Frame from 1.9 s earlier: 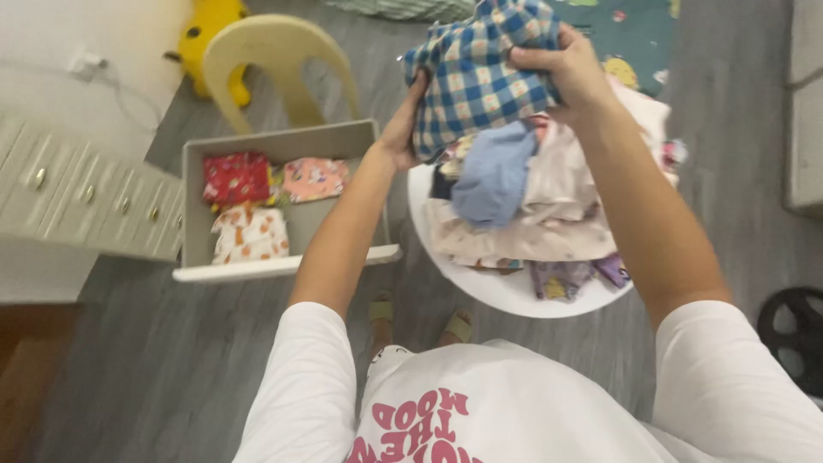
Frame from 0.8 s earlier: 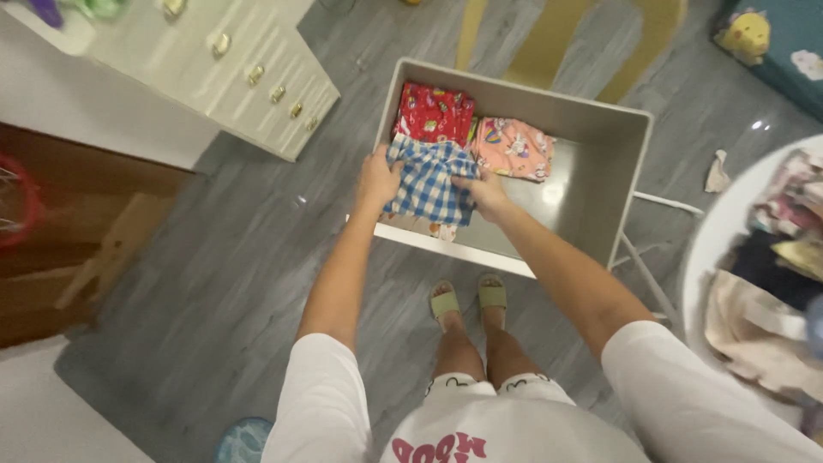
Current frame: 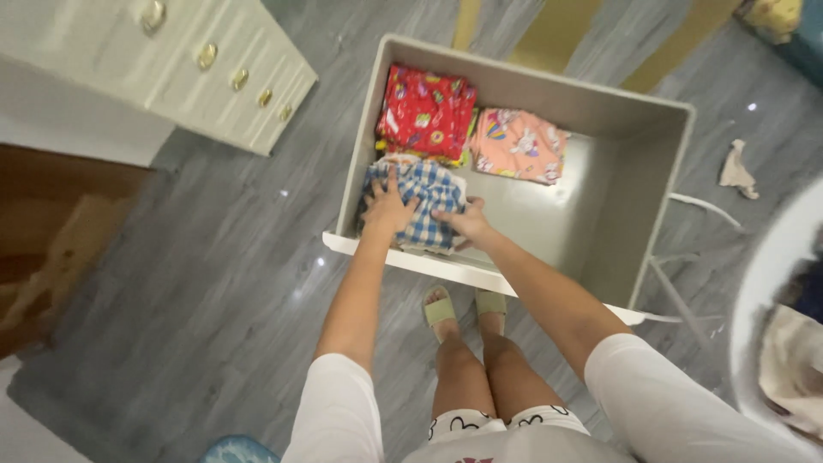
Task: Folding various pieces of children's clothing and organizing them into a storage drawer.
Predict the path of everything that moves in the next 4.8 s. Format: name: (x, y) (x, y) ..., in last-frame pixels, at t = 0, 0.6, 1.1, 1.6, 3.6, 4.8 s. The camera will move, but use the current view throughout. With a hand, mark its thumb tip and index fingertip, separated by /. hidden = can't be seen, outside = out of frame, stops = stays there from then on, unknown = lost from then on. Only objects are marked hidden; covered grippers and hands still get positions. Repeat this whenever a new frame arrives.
blue and white gingham garment: (417, 202) (433, 315) stops
left hand: (419, 197)/(390, 163) (634, 277)/(642, 190) outside outside unknown
right hand: (433, 213)/(470, 199) (706, 318)/(693, 272) outside outside unknown

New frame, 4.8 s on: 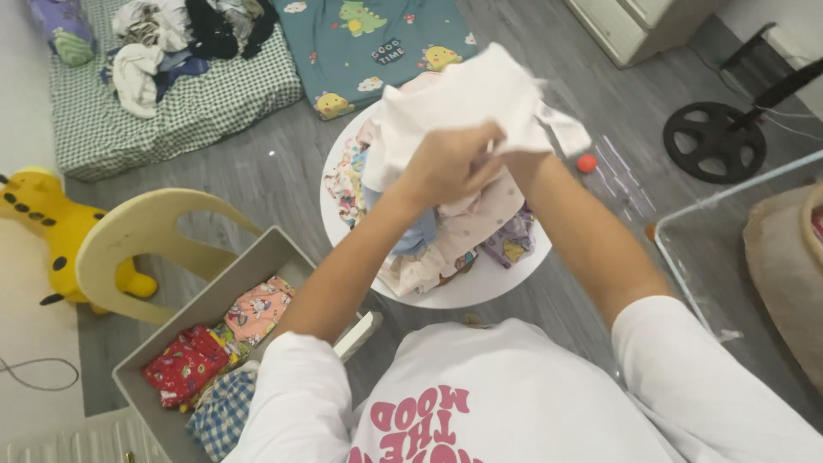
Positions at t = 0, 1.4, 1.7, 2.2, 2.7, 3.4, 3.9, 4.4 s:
pale pink cherry-print T-shirt: (469, 109) (494, 127) (432, 113) (446, 40) (478, 55) (489, 62) (489, 102) (455, 107)
left hand: (499, 150)/(495, 130) (434, 126)/(441, 118) (361, 69)/(397, 63) (306, 5)/outside (354, 53)/(343, 48) (460, 6)/outside (510, 64)/(490, 25) (452, 67)/(453, 31)
right hand: (463, 117)/(453, 97) (460, 104)/(440, 88) (474, 104)/(451, 91) unknown

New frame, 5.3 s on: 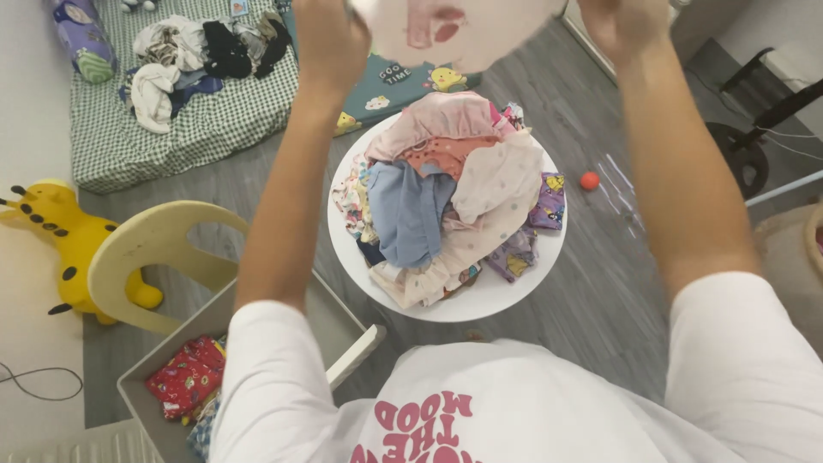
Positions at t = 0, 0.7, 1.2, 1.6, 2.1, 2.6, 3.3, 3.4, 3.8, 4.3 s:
pale pink cherry-print T-shirt: (453, 28) (467, 170) (459, 176) (468, 172) (470, 170) (467, 169) (459, 158) (464, 158) stops
left hand: (357, 12)/outside (406, 158)/(406, 155) (405, 148)/(410, 138) (413, 169)/(411, 134) (406, 176)/(414, 143) (430, 159)/(420, 127) (384, 132)/(375, 110) (393, 135)/(383, 106) (404, 117)/(398, 105) (405, 109)/(395, 104)
right hand: (565, 36)/(565, 29) (507, 113)/(510, 100) (492, 109)/(500, 106) (530, 83)/(519, 92) (538, 93)/(524, 83) (512, 105)/(517, 82) (514, 123)/(527, 84) (516, 119)/(527, 84) (521, 101)/(520, 105) (517, 103)/(518, 109)

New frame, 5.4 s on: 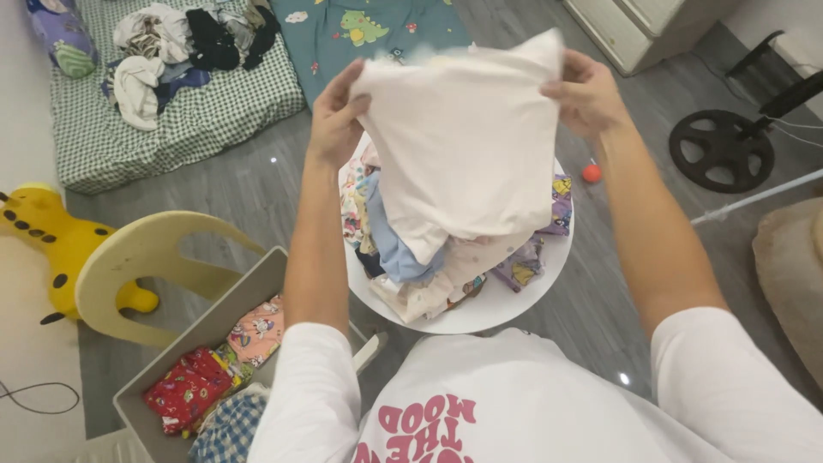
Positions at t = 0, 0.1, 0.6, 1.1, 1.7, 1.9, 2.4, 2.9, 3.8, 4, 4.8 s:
pale pink cherry-print T-shirt: (460, 141) (463, 162) (476, 154) (477, 165) (466, 164) (465, 160) (465, 157) (465, 155) (463, 145) (464, 147) (452, 157)
left hand: (369, 103)/(366, 68) (360, 113)/(357, 83) (356, 114)/(364, 108) (420, 142)/(412, 124) (447, 232)/(429, 205) (442, 244)/(419, 209) (405, 240)/(411, 218) (415, 231)/(404, 218) (393, 203)/(379, 182) (375, 190)/(367, 182) (389, 207)/(381, 207)
right hand: (542, 92)/(537, 66) (549, 90)/(552, 68) (555, 79)/(553, 72) (536, 88)/(534, 93) (505, 155)/(522, 130) (510, 201)/(530, 160) (550, 195)/(536, 189) (540, 212)/(532, 187) (533, 164)/(544, 131) (542, 170)/(547, 144) (486, 186)/(500, 140)

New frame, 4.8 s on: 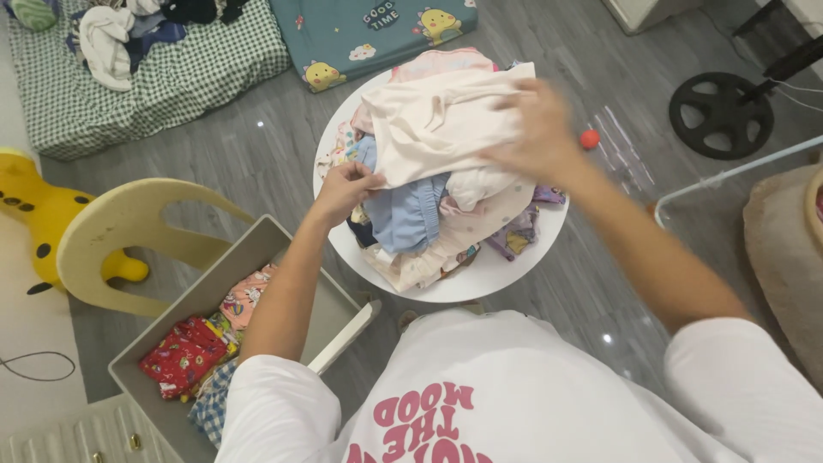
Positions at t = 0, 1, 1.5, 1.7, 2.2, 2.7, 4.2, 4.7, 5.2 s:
pale pink cherry-print T-shirt: (447, 123) (475, 78) (523, 75) (516, 83) (500, 90) (498, 103) (130, 387) (212, 337) (299, 325)
left hand: (381, 178)/(373, 178) (391, 72)/(420, 71) (530, 75)/(517, 59) (483, 57)/(473, 45) (479, 108)/(478, 81) (476, 101)/(464, 60) (98, 397)/(109, 370) (204, 351)/(207, 343) (285, 334)/(283, 336)
right hand: (483, 156)/(500, 105) (425, 105)/(422, 70) (529, 114)/(568, 92) (525, 112)/(567, 80) (507, 119)/(515, 104) (450, 180)/(433, 166) (158, 330)/(152, 318) (236, 309)/(229, 297) (308, 309)/(307, 300)

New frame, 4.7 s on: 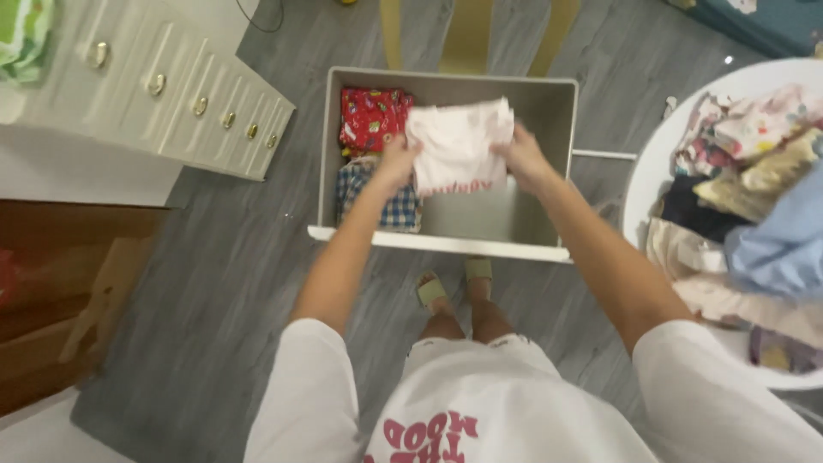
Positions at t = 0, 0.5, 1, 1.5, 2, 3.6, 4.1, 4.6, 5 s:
pale pink cherry-print T-shirt: (459, 147) (461, 193) (484, 195) (555, 270) hidden hidden hidden hidden hidden
left hand: (423, 143)/(425, 137) (439, 185)/(432, 183) (475, 183)/(459, 171) (699, 167)/(702, 155) outside outside outside outside outside
right hand: (492, 145)/(492, 126) (483, 192)/(485, 182) (515, 190)/(524, 178) (746, 203)/(732, 179) outside outside unknown

